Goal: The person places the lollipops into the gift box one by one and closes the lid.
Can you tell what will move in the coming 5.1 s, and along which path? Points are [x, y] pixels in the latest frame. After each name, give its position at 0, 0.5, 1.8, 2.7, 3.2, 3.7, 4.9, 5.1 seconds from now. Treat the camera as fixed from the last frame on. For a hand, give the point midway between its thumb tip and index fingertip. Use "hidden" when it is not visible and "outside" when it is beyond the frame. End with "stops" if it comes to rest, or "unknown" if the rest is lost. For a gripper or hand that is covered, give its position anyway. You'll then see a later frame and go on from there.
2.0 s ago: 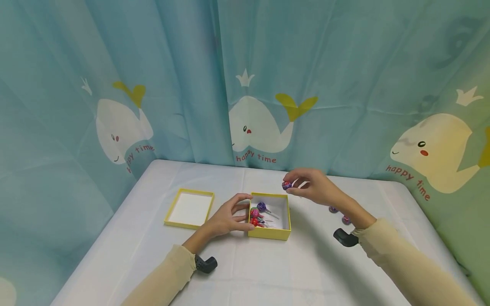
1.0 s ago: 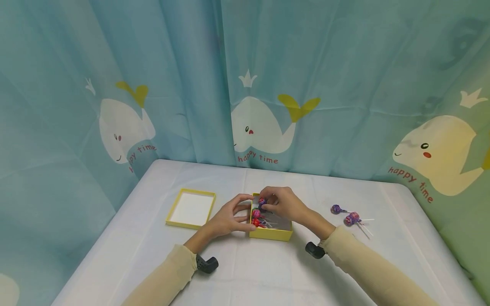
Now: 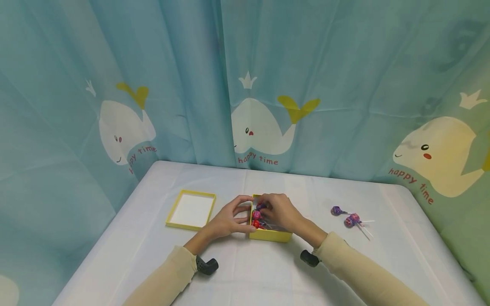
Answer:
right hand: [258, 209] [256, 208] [261, 208] [268, 212] [267, 218] [266, 218] [298, 210] [308, 210]

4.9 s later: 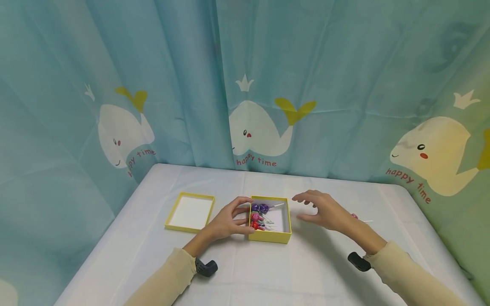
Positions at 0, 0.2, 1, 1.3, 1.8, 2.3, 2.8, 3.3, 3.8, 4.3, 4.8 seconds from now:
purple lollipop: [334, 211] [334, 211] [334, 211] [334, 210] [335, 210] [335, 210] [334, 208] [322, 200] [295, 190] [272, 192] [265, 199]
right hand: [296, 210] [306, 210] [332, 210] [332, 210] [333, 213] [333, 212] [332, 211] [320, 204] [294, 194] [269, 195] [262, 203]

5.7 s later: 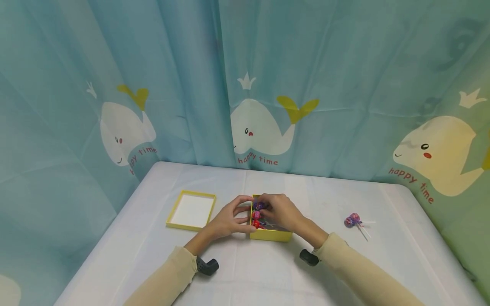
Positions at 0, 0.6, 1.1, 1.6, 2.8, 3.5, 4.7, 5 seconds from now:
right hand: [258, 208] [257, 207] [257, 207] [260, 207] [277, 208] [325, 213] [351, 224] [351, 224]

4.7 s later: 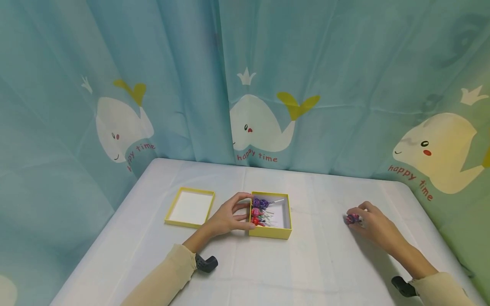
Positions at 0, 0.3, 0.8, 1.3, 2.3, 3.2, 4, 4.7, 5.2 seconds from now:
purple and pink lollipop: [350, 218] [350, 219] [350, 219] [352, 217] [323, 192] [282, 191] [262, 211] [261, 216] [261, 217]
right hand: [350, 222] [351, 222] [350, 221] [350, 221] [321, 196] [282, 195] [262, 213] [261, 218] [261, 220]

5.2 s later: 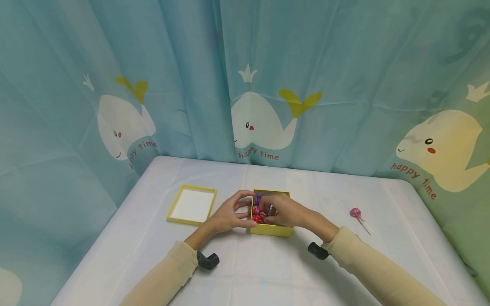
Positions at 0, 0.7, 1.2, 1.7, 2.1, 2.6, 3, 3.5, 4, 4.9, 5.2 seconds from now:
right hand: [262, 218] [263, 218] [263, 210] [265, 205] [273, 204] [306, 202] [333, 201] [344, 206] [352, 210] [353, 214] [353, 214]

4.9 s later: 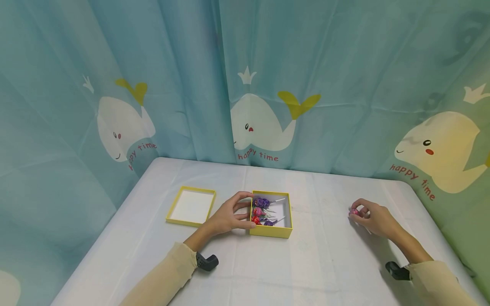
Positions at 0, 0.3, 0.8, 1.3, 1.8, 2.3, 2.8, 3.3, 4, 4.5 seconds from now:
pink lollipop: [355, 212] [355, 213] [355, 211] [348, 204] [340, 192] [326, 189] [302, 189] [281, 190] [266, 203] [264, 213]
right hand: [352, 215] [352, 215] [352, 214] [347, 205] [337, 195] [324, 191] [301, 193] [281, 194] [265, 206] [263, 216]

